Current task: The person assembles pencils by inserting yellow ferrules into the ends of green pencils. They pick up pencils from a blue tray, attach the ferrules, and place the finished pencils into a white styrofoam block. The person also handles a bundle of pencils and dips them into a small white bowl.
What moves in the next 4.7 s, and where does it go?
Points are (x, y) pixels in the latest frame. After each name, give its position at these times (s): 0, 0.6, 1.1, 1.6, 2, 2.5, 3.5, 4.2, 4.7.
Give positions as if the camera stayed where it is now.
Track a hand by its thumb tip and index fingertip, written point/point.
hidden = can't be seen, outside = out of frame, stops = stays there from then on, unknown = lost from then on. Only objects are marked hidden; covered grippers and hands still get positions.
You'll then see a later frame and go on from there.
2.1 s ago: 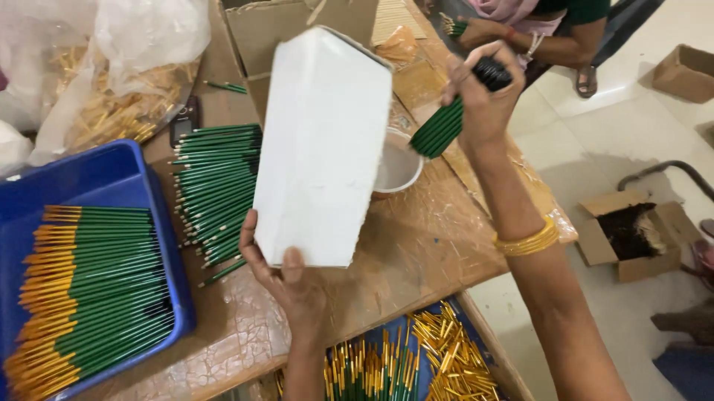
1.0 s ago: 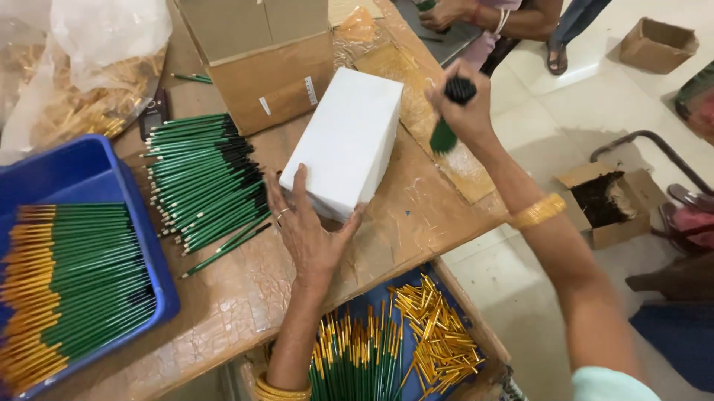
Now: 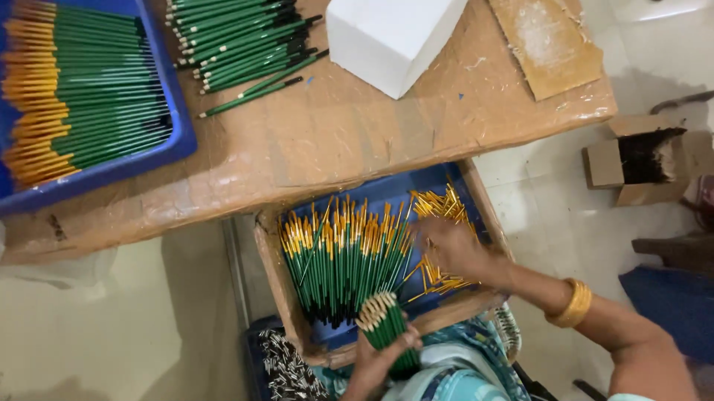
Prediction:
bundle of green pencils: (389, 331) (355, 273) (352, 285) (356, 286) (357, 283) (369, 313) (359, 279) (349, 307) (351, 285)
left hand: (410, 339)/(403, 320) (381, 283)/(375, 269) (375, 291)/(375, 279) (381, 294)/(380, 285) (383, 292)/(382, 283) (372, 320)/(366, 299) (385, 288)/(385, 279) (370, 317)/(361, 312) (375, 294)/(375, 281)
right hand: (416, 244)/(412, 231) (429, 211)/(426, 199) (422, 221)/(417, 223) (424, 226)/(420, 232) (424, 228)/(421, 235) (412, 241)/(416, 254) (420, 225)/(415, 230) (434, 211)/(432, 200) (409, 234)/(405, 238)

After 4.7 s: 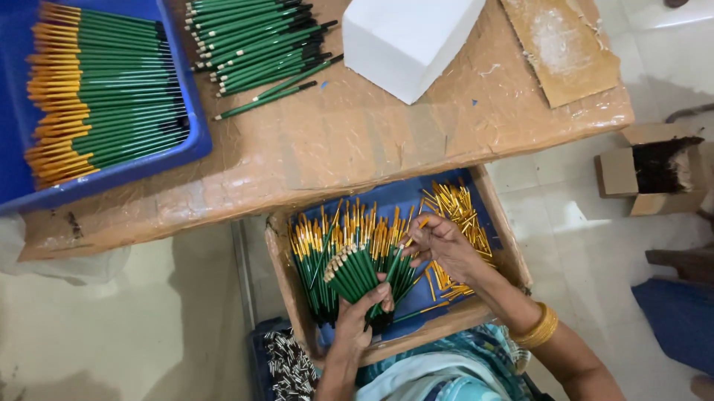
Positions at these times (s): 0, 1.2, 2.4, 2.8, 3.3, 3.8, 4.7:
bundle of green pencils: (358, 281) (350, 282) (350, 285) (367, 275) (368, 300) (348, 292) (366, 271)
left hand: (382, 290)/(382, 277) (375, 288)/(374, 277) (375, 293)/(368, 280) (391, 283)/(389, 274) (373, 306)/(364, 286) (371, 300)/(361, 291) (390, 274)/(389, 267)
right hand: (418, 231)/(413, 234) (414, 216)/(412, 215) (436, 192)/(438, 183) (422, 221)/(419, 227) (412, 226)/(417, 230) (441, 182)/(439, 170) (439, 199)/(440, 203)

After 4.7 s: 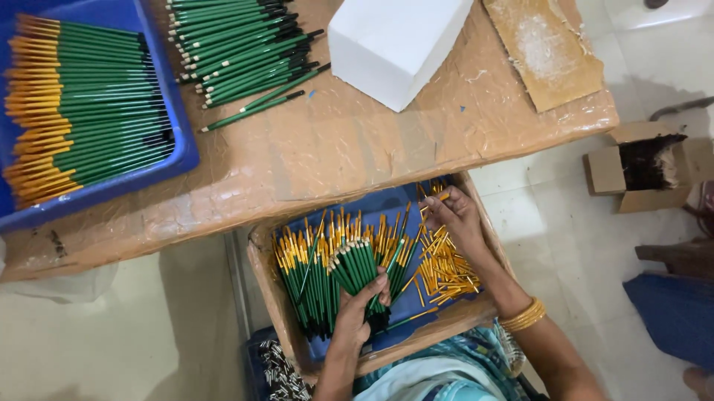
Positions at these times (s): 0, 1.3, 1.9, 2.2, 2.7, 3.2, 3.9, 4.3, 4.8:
bundle of green pencils: (359, 275) (342, 301) (355, 283) (375, 302) (342, 287) (372, 305) (352, 286) (378, 307) (345, 292)
gold ferrule tip: hidden hidden hidden hidden (402, 220) (395, 262) hidden hidden hidden
gold ferrule tip: hidden hidden hidden hidden hidden hidden (406, 238) (403, 262) hidden
left hand: (383, 278)/(383, 270) (363, 316)/(357, 312) (383, 292)/(378, 284) (376, 305)/(367, 289) (369, 289)/(368, 279) (378, 310)/(369, 291) (378, 294)/(378, 283) (379, 313)/(366, 292) (371, 296)/(366, 287)
right hand: (430, 200)/(431, 205) (426, 203)/(424, 195) (411, 232)/(409, 239) (395, 238)/(399, 246) (400, 220)/(398, 223) (394, 253)/(396, 259) (407, 234)/(405, 241) (405, 256)/(402, 258) (415, 211)/(415, 207)

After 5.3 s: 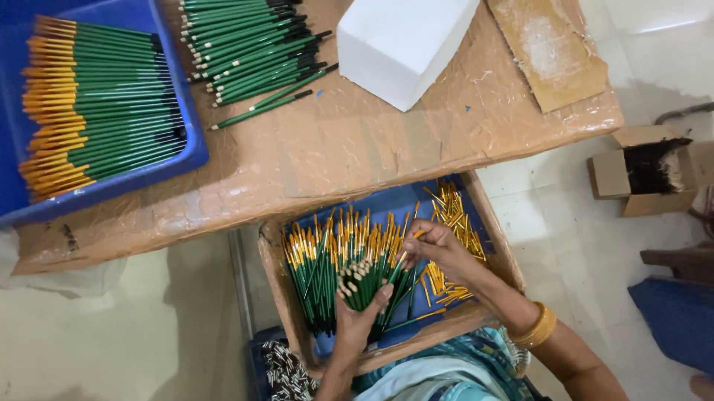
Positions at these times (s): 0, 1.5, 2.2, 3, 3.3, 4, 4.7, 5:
bundle of green pencils: (360, 288) (348, 297) (340, 290) (361, 283) (375, 300) (346, 293) (370, 296) (333, 302)
gold ferrule tip: hidden hidden hidden hidden hidden (426, 200) (396, 249) hidden
left hand: (387, 288)/(383, 283) (369, 305)/(359, 296) (368, 293)/(363, 280) (382, 288)/(384, 282) (384, 301)/(379, 285) (371, 298)/(369, 287) (380, 297)/(374, 287) (355, 304)/(351, 297)
right hand: (409, 238)/(409, 244) (436, 184)/(439, 176) (427, 192)/(420, 184) (415, 237)/(415, 239) (407, 250)/(408, 252) (418, 203)/(418, 197) (394, 245)/(394, 251) (390, 204)/(385, 190)

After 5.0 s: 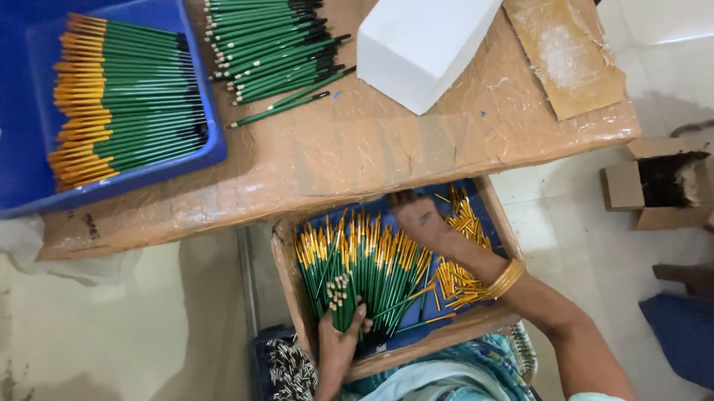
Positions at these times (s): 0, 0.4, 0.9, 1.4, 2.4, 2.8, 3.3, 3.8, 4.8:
bundle of green pencils: (343, 304) (355, 291) (361, 311) (358, 294) (347, 312) (352, 301) (364, 286) (368, 283) (350, 310)
left hand: (364, 307)/(361, 300) (379, 293)/(381, 285) (363, 320)/(351, 297) (382, 299)/(384, 286) (369, 314)/(366, 308) (374, 304)/(373, 297) (387, 289)/(386, 279) (389, 288)/(393, 280) (369, 312)/(368, 310)
right hand: (402, 208)/(397, 194) (407, 233)/(404, 239) (436, 211)/(439, 208) (413, 237)/(412, 240) (447, 221)/(448, 217) (441, 206)/(437, 193) (453, 194)/(447, 186) (429, 233)/(424, 239) (439, 210)/(422, 197)

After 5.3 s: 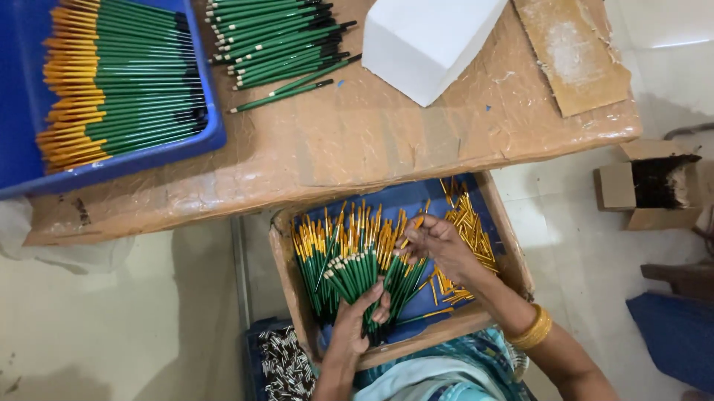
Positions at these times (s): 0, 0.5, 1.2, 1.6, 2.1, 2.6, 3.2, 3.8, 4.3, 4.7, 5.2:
bundle of green pencils: (357, 285) (377, 303) (352, 278) (366, 289) (335, 300) (355, 275) (387, 289) (360, 282) (367, 283) (351, 303) (357, 275)
gold ferrule tip: (413, 231) (404, 250) hidden hidden hidden hidden hidden hidden hidden hidden hidden
gold ferrule tip: hidden hidden (418, 221) (405, 246) hidden hidden hidden hidden hidden hidden hidden
gold ferrule tip: hidden hidden hidden hidden hidden (444, 196) (416, 241) hidden hidden hidden hidden
left hand: (379, 287)/(381, 278) (374, 311)/(368, 288) (375, 282)/(379, 270) (384, 290)/(376, 277) (356, 302)/(355, 292) (380, 280)/(382, 267) (393, 289)/(393, 271) (389, 286)/(388, 275) (389, 287)/(394, 284) (362, 304)/(361, 295) (382, 281)/(384, 270)
right hand: (413, 231)/(409, 234) (406, 241)/(405, 249) (416, 222)/(411, 224) (403, 247)/(402, 251) (440, 193)/(440, 190) (435, 202)/(431, 200) (414, 238)/(413, 245) (421, 224)/(415, 219) (421, 233)/(417, 240) (445, 199)/(446, 193) (428, 212)/(424, 210)

